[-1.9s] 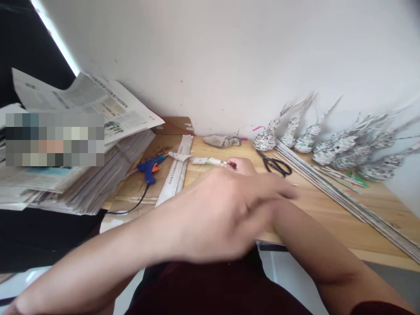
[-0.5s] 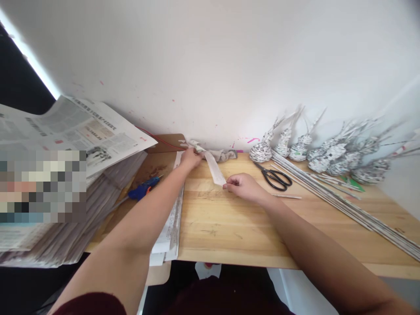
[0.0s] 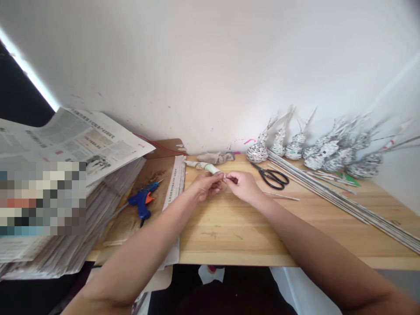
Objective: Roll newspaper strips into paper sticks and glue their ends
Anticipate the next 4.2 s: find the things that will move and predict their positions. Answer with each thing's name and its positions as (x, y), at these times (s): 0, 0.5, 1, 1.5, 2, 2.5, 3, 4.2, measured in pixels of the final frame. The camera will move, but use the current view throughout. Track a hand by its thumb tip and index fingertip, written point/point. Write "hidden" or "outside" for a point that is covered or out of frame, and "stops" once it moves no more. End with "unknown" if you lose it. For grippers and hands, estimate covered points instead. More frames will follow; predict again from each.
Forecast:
left hand: (225, 174)/(221, 177) (218, 173)/(217, 173) (217, 173)/(215, 171) (215, 171)/(214, 170) (214, 169)/(213, 170) (213, 168)/(212, 171) (215, 170)/(213, 172) (217, 171)/(214, 174)

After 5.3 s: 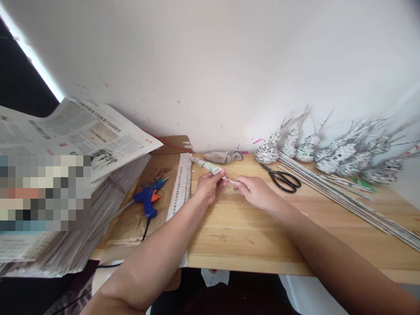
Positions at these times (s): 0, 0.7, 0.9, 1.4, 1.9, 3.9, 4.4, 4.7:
left hand: (225, 170)/(224, 172) (221, 167)/(221, 169) (220, 166)/(220, 169) (219, 165)/(218, 169) stops
right hand: (236, 184)/(235, 188) (242, 188)/(235, 205) (257, 274)/(234, 274) (225, 162)/(226, 168) (218, 154)/(224, 158) (181, 249)/(164, 253) (237, 178)/(236, 181) (237, 178)/(236, 182)

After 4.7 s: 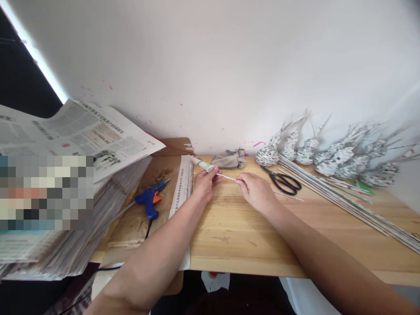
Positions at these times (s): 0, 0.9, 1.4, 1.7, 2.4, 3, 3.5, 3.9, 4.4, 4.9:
right hand: (238, 180)/(238, 183) (237, 181)/(238, 184) (236, 182)/(237, 182) (236, 183)/(236, 183) (236, 183)/(237, 184) (236, 180)/(237, 188) (234, 186)/(238, 195) (236, 186)/(236, 190) (236, 184)/(235, 185) (235, 184)/(236, 189)

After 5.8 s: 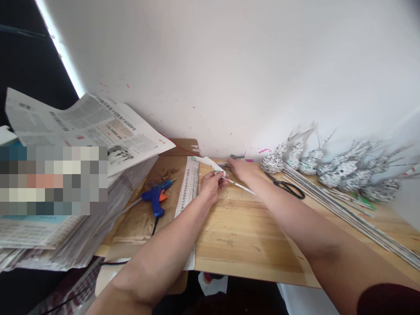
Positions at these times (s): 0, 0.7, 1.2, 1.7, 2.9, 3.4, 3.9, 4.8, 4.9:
partly rolled newspaper strip: (242, 187) (235, 182) (238, 181) (242, 182) (235, 188) (236, 188) stops
left hand: (224, 171)/(223, 172) (220, 171)/(220, 171) (220, 170)/(219, 170) (237, 178)/(235, 179) unknown
right hand: (229, 166)/(228, 163) (236, 178)/(239, 172) (241, 182)/(242, 185) (237, 184)/(236, 184) (232, 191)/(231, 192) stops

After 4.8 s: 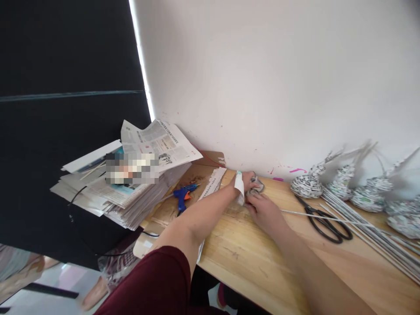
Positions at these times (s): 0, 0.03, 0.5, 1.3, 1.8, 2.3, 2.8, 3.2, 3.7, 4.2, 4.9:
partly rolled newspaper strip: (256, 206) (256, 206) (255, 207) (254, 203) (263, 199) (262, 200) (264, 199) (258, 204) (251, 197) (249, 195) (252, 200)
right hand: (249, 204)/(246, 204) (249, 204)/(246, 204) (248, 205)/(247, 206) (251, 204)/(251, 205) (257, 197)/(257, 199) (257, 196)/(257, 200) (257, 197)/(256, 199) (253, 200)/(249, 196) (253, 198)/(253, 201) (252, 200)/(252, 201) (260, 189)/(265, 192)

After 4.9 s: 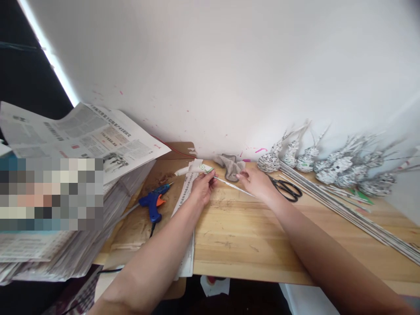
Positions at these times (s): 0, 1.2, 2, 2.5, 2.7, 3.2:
right hand: (237, 174)/(240, 175) (233, 185)/(232, 187) (235, 187)/(235, 187) (237, 185)/(237, 192) (235, 188)/(235, 187) (237, 185)/(239, 194)

